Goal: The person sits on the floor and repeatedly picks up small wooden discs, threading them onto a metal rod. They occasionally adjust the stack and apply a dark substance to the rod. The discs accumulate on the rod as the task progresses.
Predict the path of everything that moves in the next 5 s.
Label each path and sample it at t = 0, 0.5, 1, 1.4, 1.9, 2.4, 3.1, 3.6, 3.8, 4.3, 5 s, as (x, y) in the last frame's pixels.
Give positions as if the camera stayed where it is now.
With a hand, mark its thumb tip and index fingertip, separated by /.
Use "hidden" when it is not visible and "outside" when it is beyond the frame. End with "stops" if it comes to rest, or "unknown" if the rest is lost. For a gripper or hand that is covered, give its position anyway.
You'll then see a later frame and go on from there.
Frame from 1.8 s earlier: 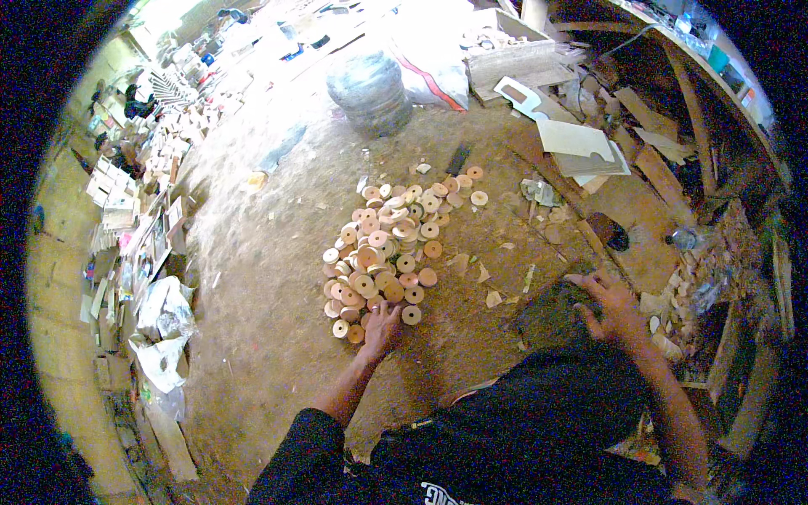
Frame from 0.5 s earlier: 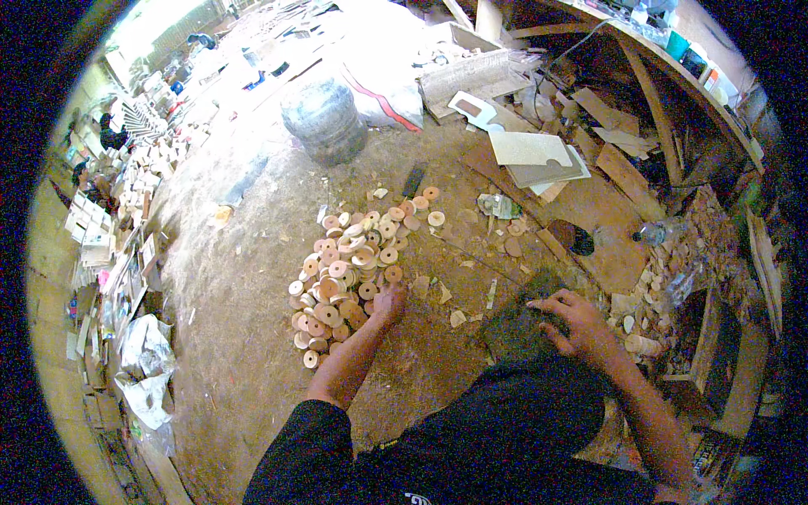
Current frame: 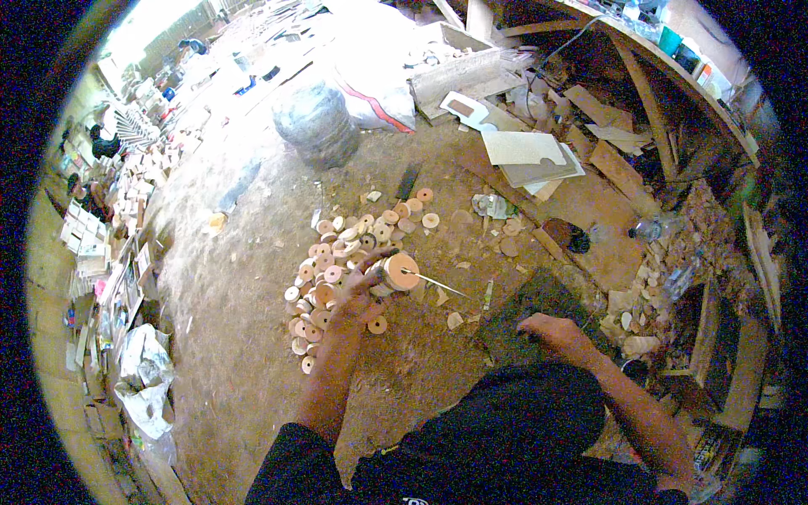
thin metal rod: (444, 287) (463, 297) (469, 297) (472, 296) (479, 299) (483, 306) (493, 307) (503, 311) (505, 310) hidden hidden
stack of wooden discs: (394, 274) (384, 260) (393, 250) (393, 252) (393, 258) (412, 273) (413, 280) (456, 298) (452, 302) (500, 303) hidden
left hand: (376, 274)/(392, 251) (393, 270)/(404, 235) (413, 269)/(412, 246) (412, 279)/(412, 240) (405, 283)/(399, 228) (428, 305)/(428, 259) (434, 298)/(431, 262) (466, 291)/(452, 268) (437, 268)/(454, 264) (481, 289)/(491, 269) (460, 301)/(465, 282)
right hand: (538, 344)/(522, 328) (529, 356)/(517, 332) (531, 351)/(521, 329) (534, 337)/(515, 325) (538, 337)/(520, 327) (537, 347)/(523, 328) (535, 349)/(527, 335) (545, 331)/(539, 314) (544, 325)/(541, 311) (549, 303)/(549, 281) (533, 329)/(515, 311)

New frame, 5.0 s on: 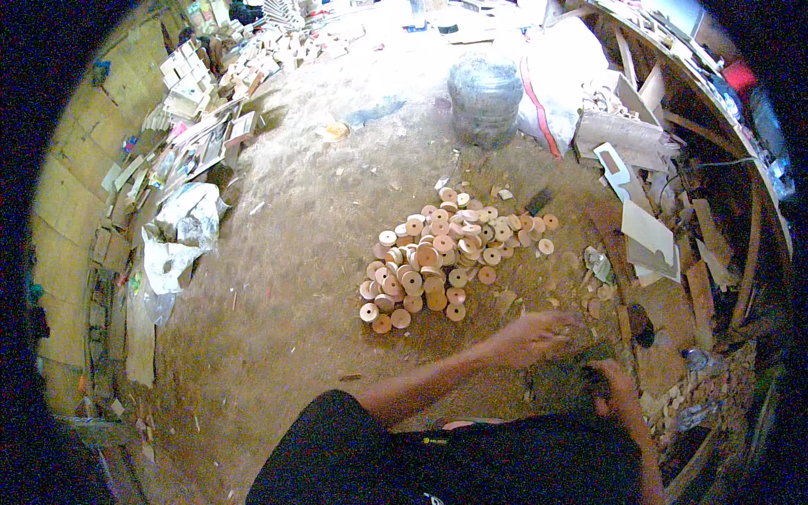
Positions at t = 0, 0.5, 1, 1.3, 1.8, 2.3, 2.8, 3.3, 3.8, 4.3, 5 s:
pile of wooden discs: (432, 256) (445, 253) (452, 271) (462, 284) (472, 277) (467, 292) (479, 287) (483, 293) (484, 297) (507, 312) (500, 322)
left hand: (555, 334)/(565, 321) (414, 253)/(406, 238) (454, 323)/(456, 307) (443, 216)/(436, 211) (450, 289)/(454, 270) (462, 197)/(454, 188) (465, 256)/(466, 245) (490, 230)/(483, 219) (497, 275)/(494, 262) (531, 257)/(531, 248) (528, 311)/(536, 301)
right hand: (593, 390)/(589, 367) (596, 395)/(593, 370) (593, 395)/(589, 371) (605, 400)/(602, 376) (627, 365)/(628, 345) (627, 360)/(627, 340) (620, 359)/(619, 342) (627, 359)/(627, 340) (621, 363)/(621, 344) (628, 361)/(629, 343) (630, 371)/(631, 352)

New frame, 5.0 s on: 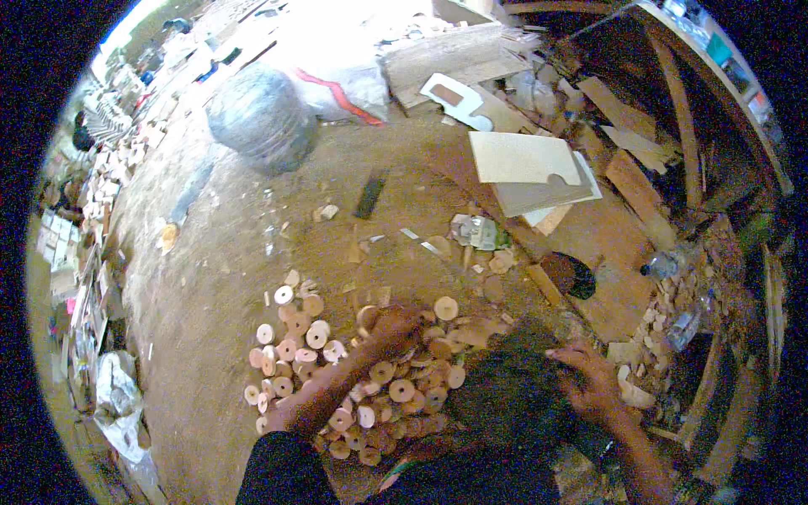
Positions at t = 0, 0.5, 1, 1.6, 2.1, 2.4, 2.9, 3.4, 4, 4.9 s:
pile of wooden discs: (372, 379) (350, 391) (349, 414) (352, 412) (331, 425) (337, 424) (350, 423) (363, 420) (366, 414) (366, 414)
left hand: (418, 327)/(424, 311) (314, 289)/(313, 276) (376, 366)/(380, 347) (310, 347)/(309, 336) (273, 373)/(267, 362) (298, 393)/(291, 381) (346, 410)/(336, 388) (333, 397)/(326, 376) (360, 378)/(348, 361) (368, 391)/(360, 371)
right hand: (562, 376)/(553, 355) (577, 390)/(576, 374) (583, 413)/(584, 399) (584, 417)/(579, 407) (588, 394)/(583, 380) (575, 400)/(569, 387) (547, 408)/(538, 392) (548, 392)/(531, 388) (541, 424)/(524, 412) (539, 383)/(528, 378)

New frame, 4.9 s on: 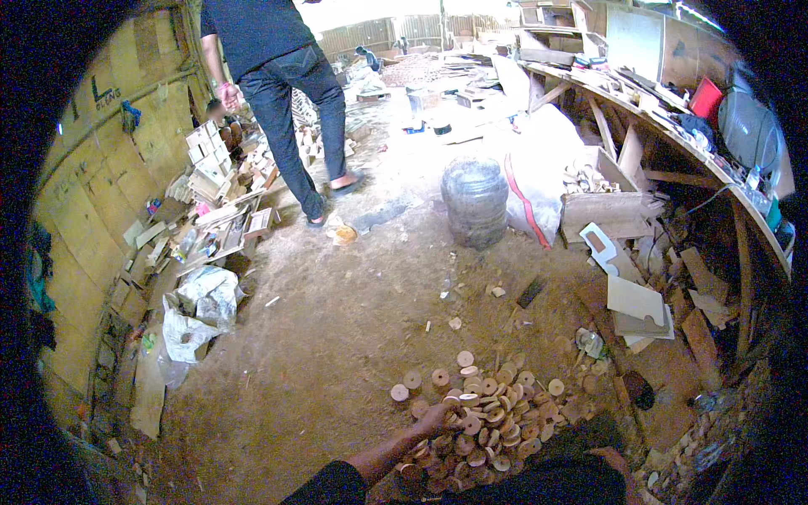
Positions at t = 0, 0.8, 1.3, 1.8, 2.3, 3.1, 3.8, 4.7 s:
stack of wooden discs: (452, 410) (453, 410) (455, 410) (462, 411) (457, 414) (458, 417) (460, 412) (461, 358)
left hand: (463, 428)/(463, 413) (459, 425)/(460, 414) (465, 428)/(466, 406) (465, 425)/(475, 400) (463, 425)/(473, 402) (464, 425)/(472, 405) (463, 423)/(469, 404) (463, 367)/(473, 352)
right hand: (595, 460)/(588, 456) (597, 465)/(588, 459) (599, 458)/(588, 452) (603, 459)/(592, 452) (611, 455)/(619, 438) (615, 448)/(622, 440) (619, 442)/(620, 439) (610, 403)/(608, 381)

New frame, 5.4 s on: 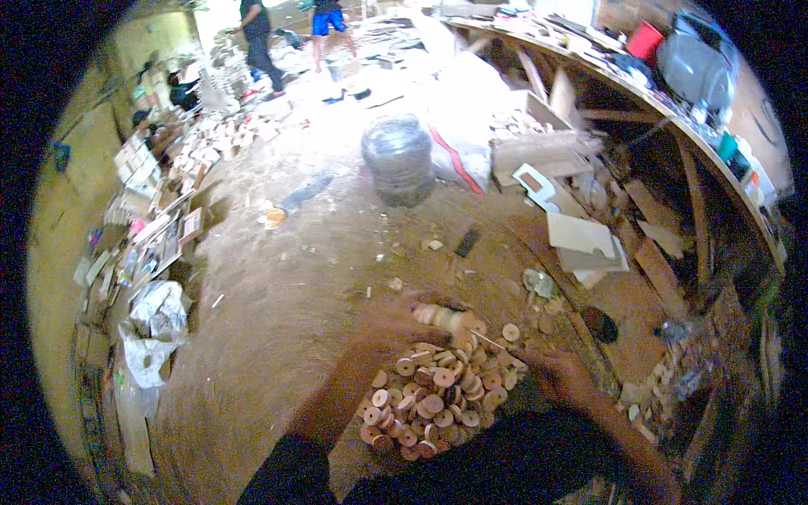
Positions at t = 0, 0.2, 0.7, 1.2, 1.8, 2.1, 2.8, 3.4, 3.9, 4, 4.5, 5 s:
thin metal rod: (490, 341) (502, 345) (504, 358) (510, 355) hidden hidden hidden hidden hidden hidden hidden hidden
stack of wooden discs: (448, 321) (459, 322) (467, 338) (472, 337) (514, 340) (518, 350) hidden hidden hidden hidden hidden hidden
wooden disc with hole: (352, 365) (352, 365) (352, 365) (352, 365) (352, 365) (352, 365) (352, 365) (352, 365) (359, 350) (361, 348) hidden hidden
left hand: (447, 341)/(459, 313) (463, 342)/(468, 313) (471, 361)/(478, 331) (479, 354)/(480, 326) (507, 341)/(511, 321) (512, 342)/(519, 323) (515, 329)/(523, 304) (384, 385)/(383, 372) (367, 355)/(360, 341) (371, 355)/(364, 339) (390, 374)/(389, 359) (396, 350)/(398, 335)
right hand: (544, 378)/(520, 354) (545, 379)/(521, 355) (533, 375)/(509, 358) (531, 376)/(517, 358) (533, 365)/(529, 358) (535, 365)/(527, 344) (550, 385)/(546, 363) (552, 381)/(560, 360) (555, 379)/(564, 355) (556, 384)/(566, 357) (557, 386)/(563, 367) (560, 387)/(567, 368)

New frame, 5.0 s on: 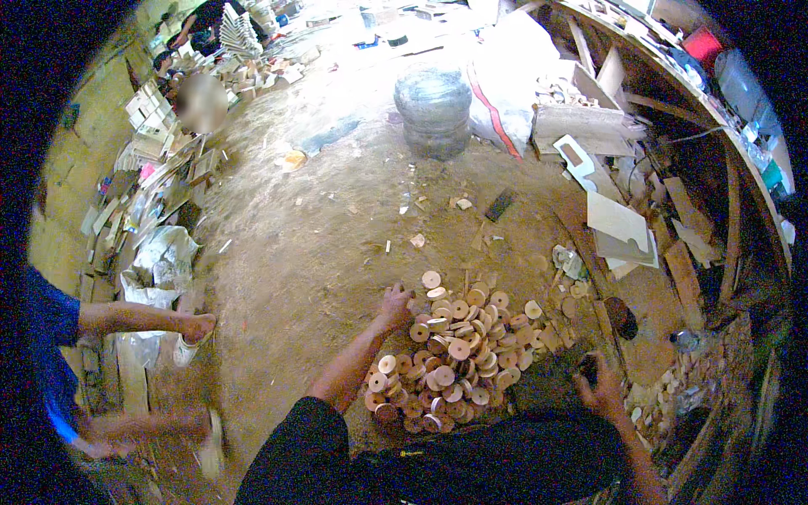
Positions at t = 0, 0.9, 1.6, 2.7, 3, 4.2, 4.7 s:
left hand: (409, 310)/(413, 295) (448, 328)/(445, 304) (440, 328)/(443, 313) (449, 331)/(451, 319) (453, 333)/(455, 321) stops

